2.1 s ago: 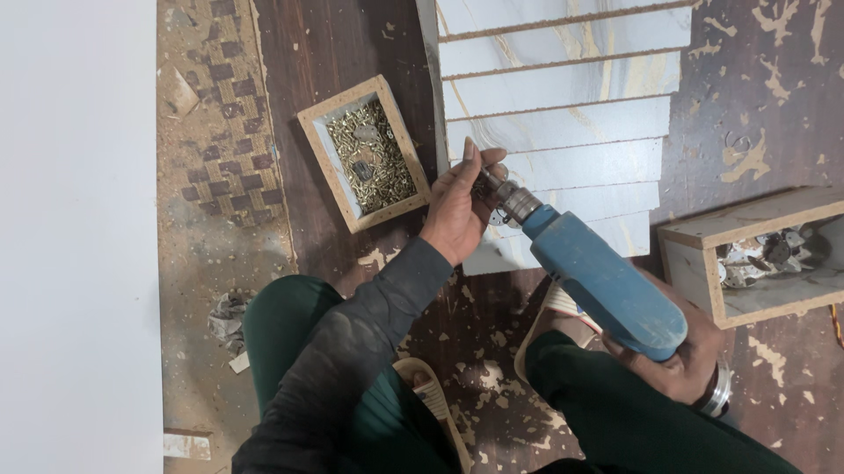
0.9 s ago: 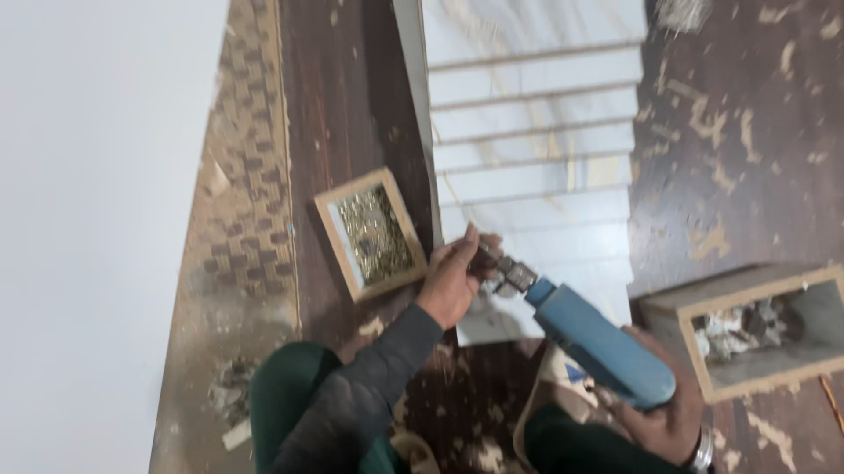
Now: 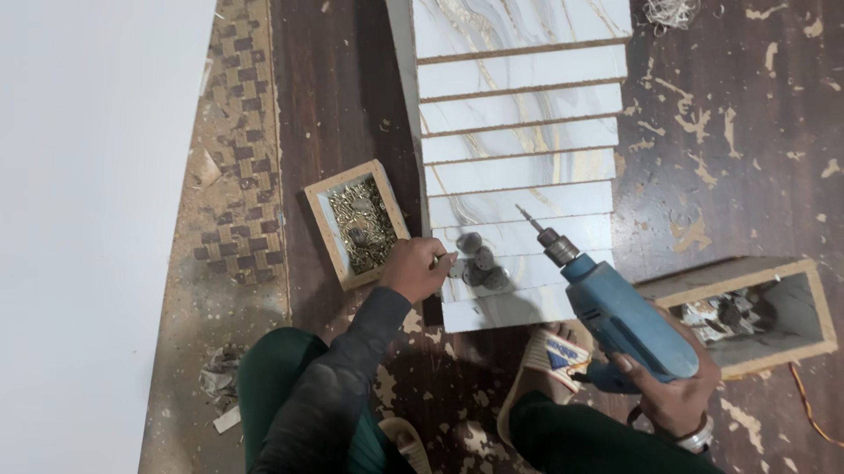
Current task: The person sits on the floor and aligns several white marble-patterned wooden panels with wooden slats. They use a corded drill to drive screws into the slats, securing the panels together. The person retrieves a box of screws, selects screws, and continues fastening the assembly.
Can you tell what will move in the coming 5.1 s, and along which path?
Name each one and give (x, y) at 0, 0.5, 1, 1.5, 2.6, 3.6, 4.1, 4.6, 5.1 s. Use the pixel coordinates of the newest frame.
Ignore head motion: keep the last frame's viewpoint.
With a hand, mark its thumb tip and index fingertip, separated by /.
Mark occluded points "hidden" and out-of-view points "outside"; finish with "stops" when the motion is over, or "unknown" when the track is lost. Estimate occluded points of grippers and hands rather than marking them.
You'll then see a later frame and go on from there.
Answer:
blue corded drill: (625, 320) (707, 309) (804, 292) outside (791, 11) (752, 6) outside outside outside
half-round metal bracket: hidden hidden hidden (529, 161) (595, 47) (591, 55) stops
small screw: (520, 208) (583, 176) (668, 142) hidden outside (625, 14) (622, 10) (620, 15) hidden
left hand: (459, 260)/(446, 267) (453, 277)/(442, 264) (492, 267)/(479, 245) (546, 163)/(538, 161) (575, 68)/(574, 57) (586, 76)/(577, 71) (583, 76)/(571, 74) (580, 76)/(571, 71) (583, 77)/(572, 78)
right hand: (624, 357)/(652, 311) (701, 351)/(739, 306) (793, 339)/outside outside (807, 55)/outside (774, 50)/outside (768, 43)/outside (758, 38)/outside (733, 1)/outside

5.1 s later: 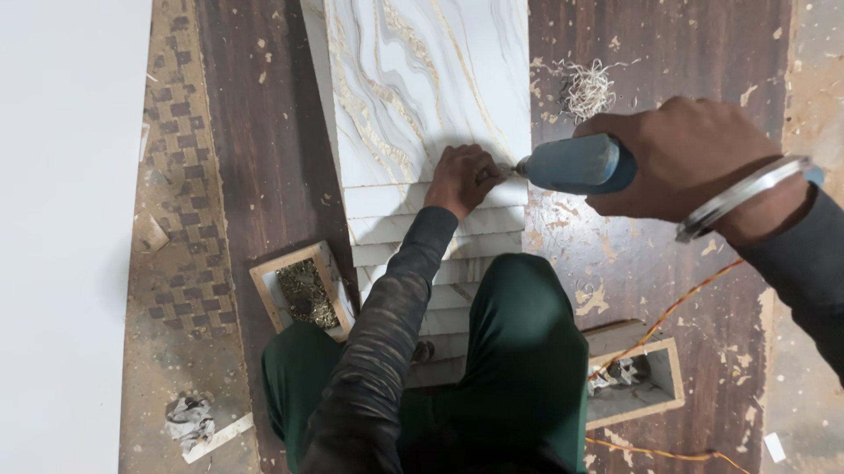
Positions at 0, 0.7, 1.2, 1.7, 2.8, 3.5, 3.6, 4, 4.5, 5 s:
blue corded drill: (575, 165) (567, 170) (558, 177) (581, 176) (611, 231) (609, 229) (610, 229) (615, 237) (604, 246) (599, 245)
left hand: (502, 179)/(492, 179) (498, 180)/(490, 182) (499, 178)/(490, 180) (499, 185)/(489, 168) (466, 174)/(473, 163) (471, 163)/(484, 161) (467, 163)/(484, 157) (465, 162)/(477, 159) (464, 159)/(476, 165) (461, 161)/(480, 167)
right hand: (592, 201)/(584, 132) (598, 187)/(567, 135) (589, 193)/(549, 138) (617, 201)/(590, 149) (616, 270)/(632, 207) (612, 270)/(632, 205) (612, 270)/(633, 205) (617, 279)/(638, 212) (609, 286)/(628, 219) (601, 284)/(621, 220)

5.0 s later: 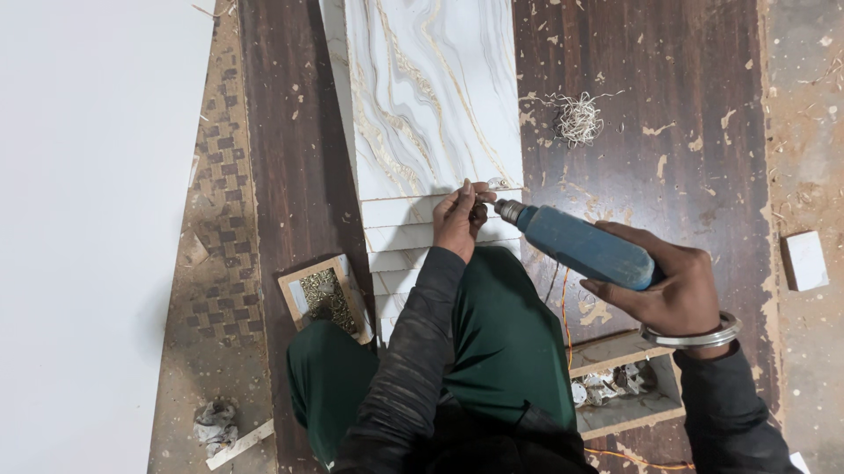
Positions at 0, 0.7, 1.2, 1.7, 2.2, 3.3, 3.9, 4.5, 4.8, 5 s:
blue corded drill: (585, 248) (592, 248) (581, 188) (562, 185) (515, 179) (523, 186) (518, 255) (495, 264) (509, 261) (503, 262)
left hand: (467, 183)/(484, 189) (477, 189)/(490, 195) (493, 180)/(500, 177) (484, 192)/(495, 184) (424, 165)/(440, 161) (440, 175)/(454, 183) (415, 205)/(431, 206) (390, 231)/(408, 226) (341, 270)/(340, 279) (391, 320)/(387, 318)
right hand: (589, 282)/(603, 225) (595, 278)/(611, 224) (590, 224)/(602, 164) (568, 214)/(574, 158) (534, 202)/(521, 156) (542, 202)/(524, 167) (523, 289)/(526, 233) (502, 296)/(506, 244) (514, 293)/(519, 241) (511, 296)/(518, 246)

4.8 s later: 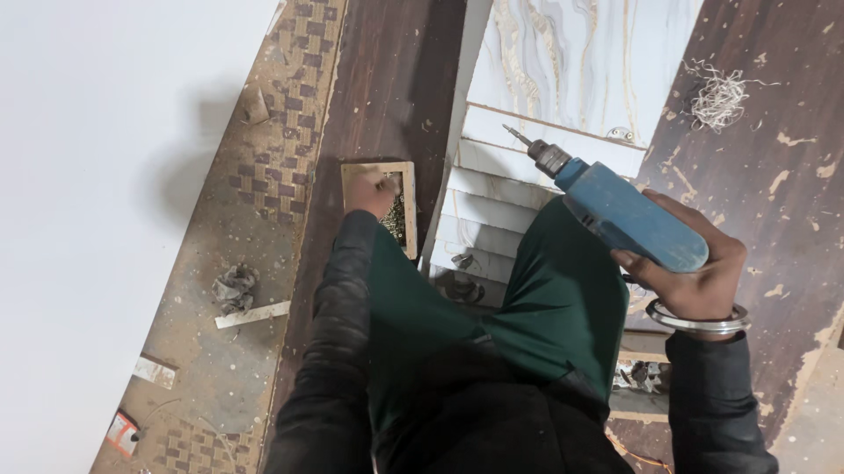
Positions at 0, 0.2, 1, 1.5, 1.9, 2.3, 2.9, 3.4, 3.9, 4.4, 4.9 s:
blue corded drill: (630, 217) (618, 217) (637, 240) (651, 177) (617, 140) (592, 126) (584, 118) (560, 100) (540, 83) (597, 49) (545, 82)
half-round metal bracket: (463, 259) (463, 259) (459, 261) (497, 112) stops
small screw: (508, 128) (506, 132) (520, 150) (534, 101) (514, 95) (503, 98) (502, 100) hidden hidden hidden hidden
left hand: (404, 178)/(400, 188) (436, 246)/(433, 242) (448, 258)/(452, 255) (475, 122)/(485, 110) (477, 112)/(478, 106) (471, 116)/(480, 104) (468, 119)/(481, 104) (479, 115)/(483, 106) (478, 114)/(478, 109) (486, 114)/(478, 112) (478, 117)/(484, 109)
right hand: (623, 252)/(650, 200) (614, 255)/(643, 205) (632, 276)/(663, 222) (642, 213)/(676, 153) (615, 178)/(638, 114) (593, 163)/(607, 100) (589, 155)/(598, 92) (576, 138)/(568, 69) (560, 114)/(552, 58) (617, 81)/(620, 25) (574, 114)/(557, 56)

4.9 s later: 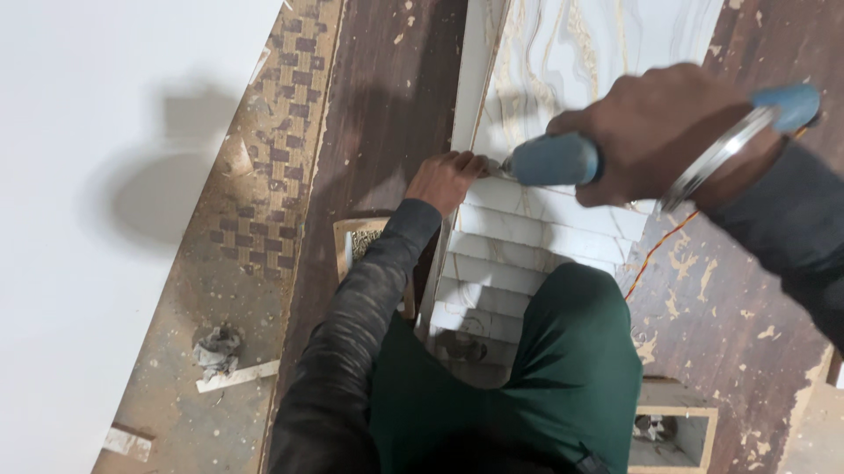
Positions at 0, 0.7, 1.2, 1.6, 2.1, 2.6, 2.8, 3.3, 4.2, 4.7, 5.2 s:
blue corded drill: (554, 159) (538, 172) (578, 180) (596, 219) (586, 222) (585, 222) (588, 220) (576, 161) (562, 153) (541, 149) (522, 146)
left hand: (474, 170)/(480, 163) (474, 175)/(476, 166) (430, 155)/(429, 152) (448, 165)/(465, 160) (444, 165)/(456, 175) (443, 162)/(459, 172) (449, 162)/(458, 172) (477, 152)/(483, 148) (467, 168)/(487, 146) (456, 163)/(461, 132) (462, 191)/(467, 145)
right hand: (587, 194)/(566, 132) (567, 191)/(533, 140) (596, 215)/(583, 146) (602, 256)/(609, 190) (592, 259)/(595, 194) (591, 258)/(596, 193) (596, 256)/(600, 192) (584, 194)/(589, 133) (571, 188)/(572, 122) (552, 180)/(549, 118) (543, 177)/(543, 122)

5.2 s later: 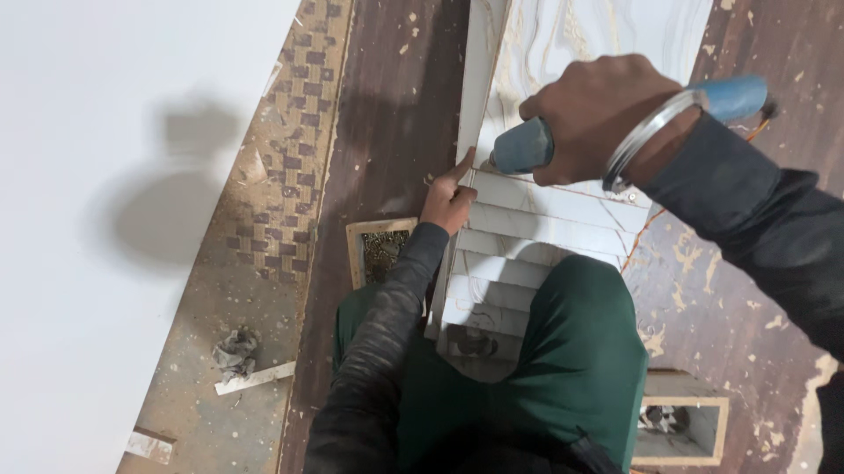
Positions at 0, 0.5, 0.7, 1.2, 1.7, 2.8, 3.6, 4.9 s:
blue corded drill: (524, 146) (509, 159) (579, 173) (590, 317) (588, 351) (623, 398) (704, 430) (764, 316)
half-round metal bracket: hidden hidden hidden hidden hidden hidden (468, 302) (604, 221)
small screw: hidden hidden hidden hidden (476, 249) (519, 285) (604, 294) (661, 230)
left hand: (467, 193)/(471, 149) (464, 194)/(464, 162) (452, 198)/(461, 189) (463, 225)/(475, 218) (465, 242)/(476, 237) (465, 330)/(458, 324) (463, 312)/(460, 305) (587, 220)/(591, 216)
right hand: (545, 175)/(542, 123) (533, 182)/(527, 142) (591, 210)/(584, 145) (590, 347)/(606, 291) (588, 387)/(600, 327) (614, 434)/(641, 389) (685, 458)/(727, 423) (746, 352)/(790, 302)

